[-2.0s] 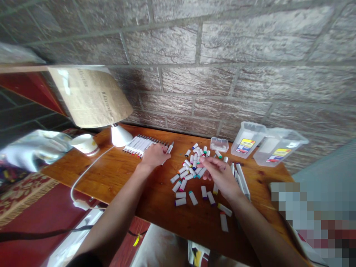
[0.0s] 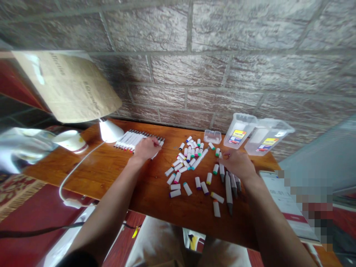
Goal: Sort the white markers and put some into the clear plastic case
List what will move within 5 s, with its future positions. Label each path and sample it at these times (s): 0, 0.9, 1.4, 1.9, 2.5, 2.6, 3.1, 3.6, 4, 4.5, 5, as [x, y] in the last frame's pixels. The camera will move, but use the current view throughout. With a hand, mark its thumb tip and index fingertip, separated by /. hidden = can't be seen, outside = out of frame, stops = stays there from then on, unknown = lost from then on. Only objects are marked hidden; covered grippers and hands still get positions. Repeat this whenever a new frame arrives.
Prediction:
white marker: [222, 171] [216, 153] [197, 155] [176, 173] [158, 153] [158, 152] [158, 154] [159, 153] [160, 152] [161, 150] [162, 148]
white marker: [238, 182] [238, 182] [238, 182] [238, 182] [238, 182] [238, 182] [238, 182] [235, 171] [227, 156] [196, 155] [182, 166]
white marker cap with dark blue end: hidden hidden hidden hidden hidden hidden hidden hidden hidden [212, 144] [193, 152]
left hand: [158, 147]/[158, 147] [161, 146]/[159, 147] [179, 144]/[178, 151] [183, 155]/[183, 155] [163, 146]/[162, 147] [163, 147]/[161, 146] [164, 146]/[160, 148] [166, 144]/[161, 148] [175, 143]/[167, 150] [181, 148]/[181, 154] [184, 167]/[190, 165]
right hand: [220, 158]/[224, 155] [213, 143]/[206, 145] [197, 157]/[193, 151] [181, 171]/[170, 168] [194, 156]/[189, 154] [194, 155]/[190, 154] [225, 156]/[228, 158] [231, 159]/[237, 165] [230, 141]/[234, 147] [206, 150]/[207, 152] [197, 151]/[194, 150]

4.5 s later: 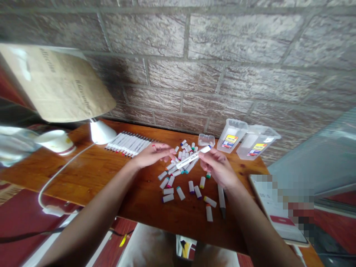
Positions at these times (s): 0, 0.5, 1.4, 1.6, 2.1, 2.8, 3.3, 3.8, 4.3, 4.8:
white marker: [190, 159] [172, 169] [178, 178] [176, 173] [174, 154] [178, 153] [161, 137] [163, 145] [165, 149] [160, 144]
white marker cap with dark blue end: [206, 149] [187, 157] hidden hidden [183, 170] [186, 172] [192, 171] [188, 165] [189, 165] [200, 163]
left hand: [175, 153]/[175, 159] [177, 172]/[184, 170] [181, 174]/[188, 175] [180, 166]/[188, 170] [177, 157]/[182, 153] [178, 153]/[182, 154] [163, 133]/[164, 139] [168, 143]/[169, 148] [171, 152]/[176, 150] [166, 147]/[165, 147]
right hand: [199, 155]/[201, 157] [191, 156]/[187, 155] [184, 160]/[187, 176] [190, 156]/[197, 169] [183, 163]/[180, 168] [183, 159]/[177, 168] [186, 163]/[182, 162] [182, 168]/[176, 165] [183, 166]/[179, 162] [196, 164]/[193, 162]

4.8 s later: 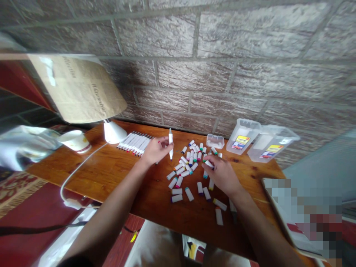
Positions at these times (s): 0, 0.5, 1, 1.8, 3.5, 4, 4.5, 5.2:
white marker: [171, 143] [168, 153] [167, 153] [168, 149] hidden hidden hidden hidden
white marker: hidden hidden hidden [209, 158] [232, 146] [207, 152] [197, 160] [190, 162]
left hand: [176, 146]/[174, 147] [170, 154]/[168, 152] [167, 153]/[169, 148] [169, 150]/[169, 147] [171, 152]/[171, 148] [169, 153]/[171, 147] [177, 144]/[177, 146] [189, 164]/[193, 158]
right hand: [205, 164]/[202, 162] [208, 164]/[205, 163] [203, 163]/[202, 160] [207, 162]/[210, 158] [227, 142]/[227, 150] [206, 157]/[206, 158] [200, 161]/[198, 156] [194, 159]/[186, 153]

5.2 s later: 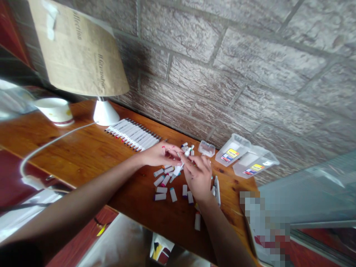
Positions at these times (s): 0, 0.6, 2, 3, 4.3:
white marker: [181, 163] [157, 151] [161, 154] [162, 151] [162, 151]
white marker: [217, 191] [217, 191] [217, 191] [215, 191] [196, 153]
left hand: [182, 164]/[186, 160] [163, 146]/[159, 146] [154, 142]/[155, 143] [165, 150]/[159, 150] [162, 145]/[158, 147]
right hand: [187, 160]/[180, 153] [180, 156]/[188, 150] [159, 149]/[164, 154] [211, 186]/[220, 198] [194, 159]/[195, 157]

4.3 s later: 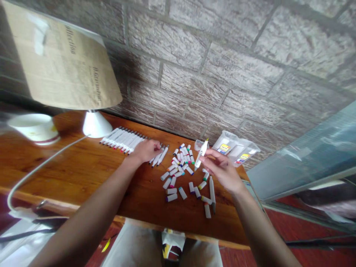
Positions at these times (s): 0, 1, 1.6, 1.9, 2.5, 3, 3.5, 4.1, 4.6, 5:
white marker: [201, 154] [164, 160] [163, 159] [163, 159] [163, 159] [163, 159] [163, 159] hidden hidden hidden
white marker: [212, 193] [212, 193] [212, 193] [214, 192] [202, 152] [192, 147] [167, 159] stops
left hand: [162, 151]/[158, 153] [159, 153]/[156, 153] [167, 153]/[160, 154] [168, 156]/[162, 156] [168, 156]/[162, 156] [166, 155]/[161, 155] [167, 156]/[161, 156] [166, 152]/[161, 154] [167, 152]/[161, 154] [166, 148]/[160, 153]
right hand: [200, 159]/[199, 157] [169, 159]/[162, 160] [212, 181]/[217, 188] [209, 182]/[216, 191] [204, 153]/[201, 148] [190, 148]/[191, 149] [177, 162]/[173, 159] [173, 160]/[165, 163] [177, 159]/[172, 161] [197, 158]/[192, 156]

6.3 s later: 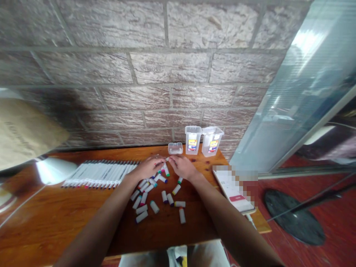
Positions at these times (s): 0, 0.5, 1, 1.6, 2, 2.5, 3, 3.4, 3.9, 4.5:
pile of white marker caps: [156, 186] [156, 185] [157, 185] [158, 188] [159, 190] [160, 189] [166, 185] [163, 181] [166, 183] [167, 179]
left hand: [165, 164]/[169, 163] [162, 163]/[165, 161] [152, 166]/[156, 158] [148, 225]/[143, 197] [152, 223]/[147, 196] [170, 224]/[160, 187] [171, 207]/[163, 179] [171, 204]/[164, 178] [165, 170]/[160, 153] [174, 179]/[167, 185]
right hand: [170, 160]/[169, 162] [169, 161]/[166, 158] [166, 163]/[164, 162] [161, 167]/[160, 171] [146, 167]/[144, 165] [155, 164]/[153, 164] [175, 217]/[172, 178] [174, 190]/[172, 168] [166, 162]/[166, 156] [174, 153]/[181, 163]

